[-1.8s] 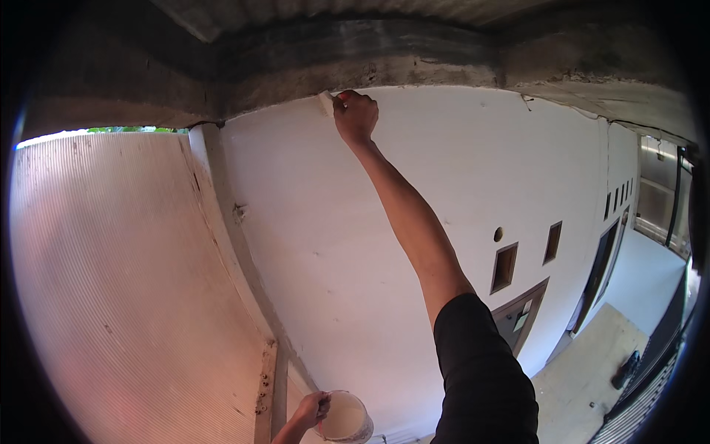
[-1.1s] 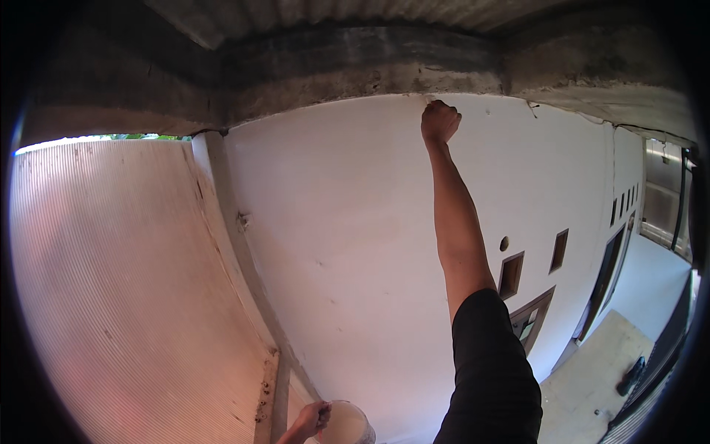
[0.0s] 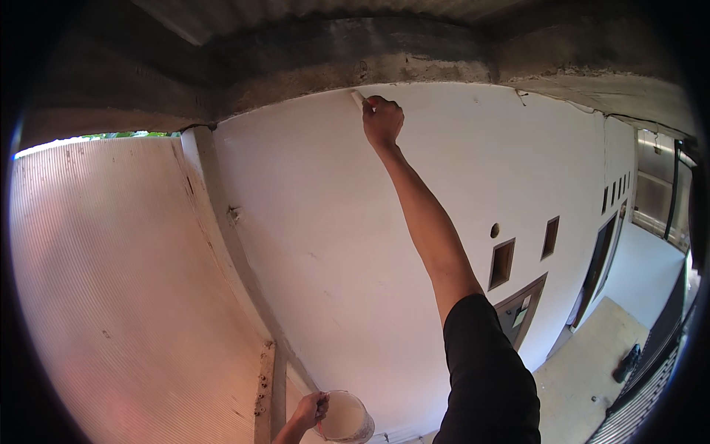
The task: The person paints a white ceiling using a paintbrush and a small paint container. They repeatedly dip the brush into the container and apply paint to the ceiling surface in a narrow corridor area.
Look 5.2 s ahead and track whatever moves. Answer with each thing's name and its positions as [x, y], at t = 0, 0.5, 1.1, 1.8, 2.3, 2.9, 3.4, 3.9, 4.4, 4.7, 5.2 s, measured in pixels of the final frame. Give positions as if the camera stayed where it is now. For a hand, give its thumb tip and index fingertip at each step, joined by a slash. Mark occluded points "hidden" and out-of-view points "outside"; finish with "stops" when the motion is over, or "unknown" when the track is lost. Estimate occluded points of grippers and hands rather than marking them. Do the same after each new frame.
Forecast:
paintbrush with red-tipped handle: [362, 101] [370, 302] [360, 404] [347, 421] [346, 414] [346, 422] [347, 404] [344, 422] [349, 407] [346, 421] [368, 385]
right hand: [368, 104]/[369, 102] [389, 299]/[388, 293] [368, 401]/[368, 398] [351, 421]/[354, 422] [352, 416]/[350, 411] [349, 420]/[352, 416] [351, 407]/[352, 405] [345, 419]/[347, 416] [353, 412]/[354, 409] [349, 419]/[351, 414] [383, 379]/[382, 377]

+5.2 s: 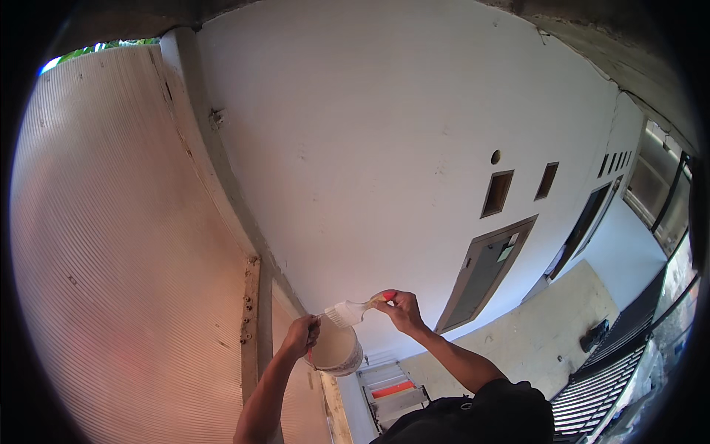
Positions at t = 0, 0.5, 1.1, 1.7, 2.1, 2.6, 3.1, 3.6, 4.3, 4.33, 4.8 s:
paintbrush with red-tipped handle: [359, 307] [394, 40] [471, 32] [371, 19] [477, 30] [326, 27] [475, 37] [405, 235] [341, 338] [339, 341] [333, 342]
left hand: [315, 318]/[316, 325] [313, 318]/[315, 325] [314, 319]/[317, 325] [311, 317]/[314, 323] [312, 318]/[316, 325] [310, 318]/[314, 324] [314, 317]/[318, 324] [318, 318]/[322, 326] [323, 320]/[327, 328] stops
right hand: [375, 301]/[374, 299] [415, 43]/[412, 45] [479, 29]/[480, 32] [377, 17]/[380, 17] [479, 33]/[478, 34] [333, 24]/[335, 26] [482, 39]/[485, 40] [423, 228]/[421, 229] [348, 339]/[347, 333] [346, 340]/[345, 335] [331, 341]/[327, 339]

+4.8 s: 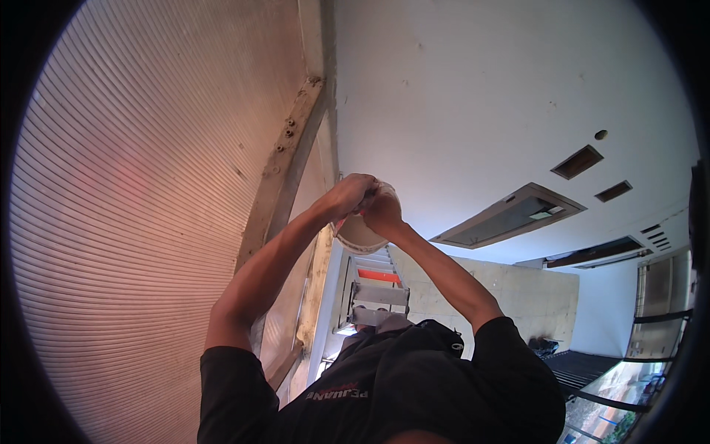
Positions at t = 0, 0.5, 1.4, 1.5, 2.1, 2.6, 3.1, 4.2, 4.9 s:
paintbrush with red-tipped handle: [364, 208] [364, 223] [373, 207] [379, 203] [371, 216] [404, 201] [595, 16] hidden hidden
left hand: [373, 184]/[373, 194] [373, 182]/[373, 193] [371, 181]/[372, 193] [371, 182]/[372, 193] [373, 180]/[372, 191] [366, 175]/[365, 185] [362, 173]/[362, 182] [353, 171]/[354, 180] [358, 173]/[359, 182]
right hand: [362, 206]/[358, 201] [373, 221]/[374, 215] [379, 213]/[381, 207] [382, 209]/[384, 202] [374, 216]/[378, 210] [419, 202]/[419, 198] [611, 37]/[605, 33] unknown

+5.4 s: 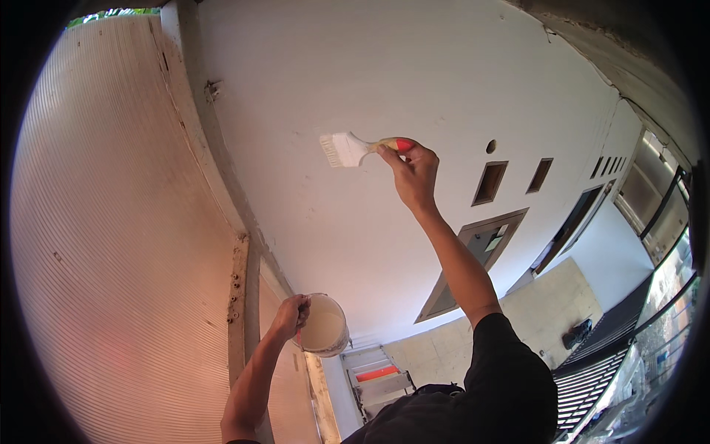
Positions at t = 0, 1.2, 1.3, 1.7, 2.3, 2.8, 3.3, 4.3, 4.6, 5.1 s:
paintbrush with red-tipped handle: [367, 148] [320, 326] [321, 327] [324, 337] [321, 327] [324, 316] [323, 334] [324, 316] [349, 302] [402, 67]
right hand: [382, 147]/[382, 148] [323, 330]/[325, 329] [324, 329]/[327, 327] [328, 333]/[327, 328] [325, 328]/[326, 322] [329, 322]/[329, 317] [326, 332]/[327, 327] [328, 322]/[327, 315] [361, 300]/[358, 297] [419, 71]/[416, 71]

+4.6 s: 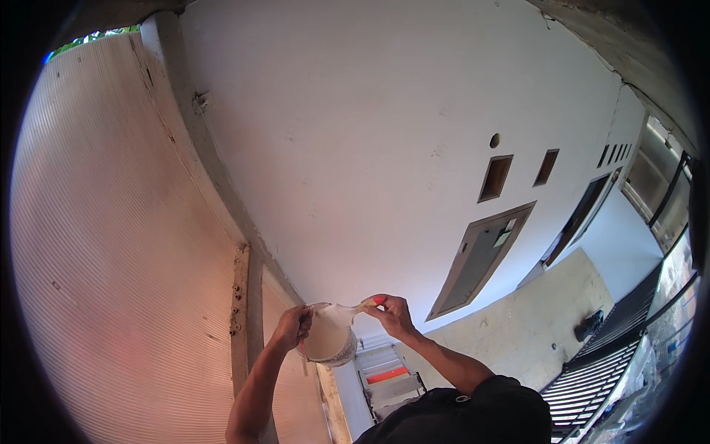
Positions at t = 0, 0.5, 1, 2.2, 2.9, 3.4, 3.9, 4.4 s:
paintbrush with red-tipped handle: [354, 310] [398, 61] [481, 52] [398, 51] [462, 59] [307, 46] [458, 52] [398, 205]
right hand: [366, 307]/[364, 304] [416, 64]/[413, 64] [488, 54]/[489, 55] [408, 56]/[409, 58] [466, 62]/[467, 62] [312, 50]/[315, 54] [464, 54]/[467, 55] [420, 197]/[417, 198]

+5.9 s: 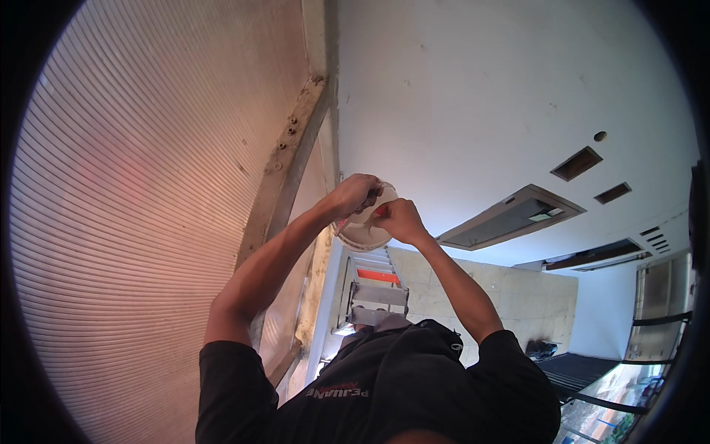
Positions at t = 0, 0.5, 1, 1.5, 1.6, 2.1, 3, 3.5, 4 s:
paintbrush with red-tipped handle: [368, 223] [382, 203] [365, 216] [382, 204] [375, 208] [384, 202] [542, 6] [578, 31] [559, 12]
left hand: [376, 185]/[375, 195] [372, 182]/[368, 194] [370, 181]/[370, 191] [373, 181]/[371, 191] [373, 179]/[372, 190] [372, 182]/[369, 192] [360, 171]/[361, 180] [363, 174]/[364, 184] [359, 171]/[357, 181]
right hand: [374, 220]/[376, 216] [384, 211]/[383, 203] [372, 216]/[375, 210] [384, 209]/[386, 206] [380, 213]/[382, 208] [385, 210]/[389, 202] [557, 19]/[558, 22] [574, 36]/[576, 37] [567, 19]/[567, 20]

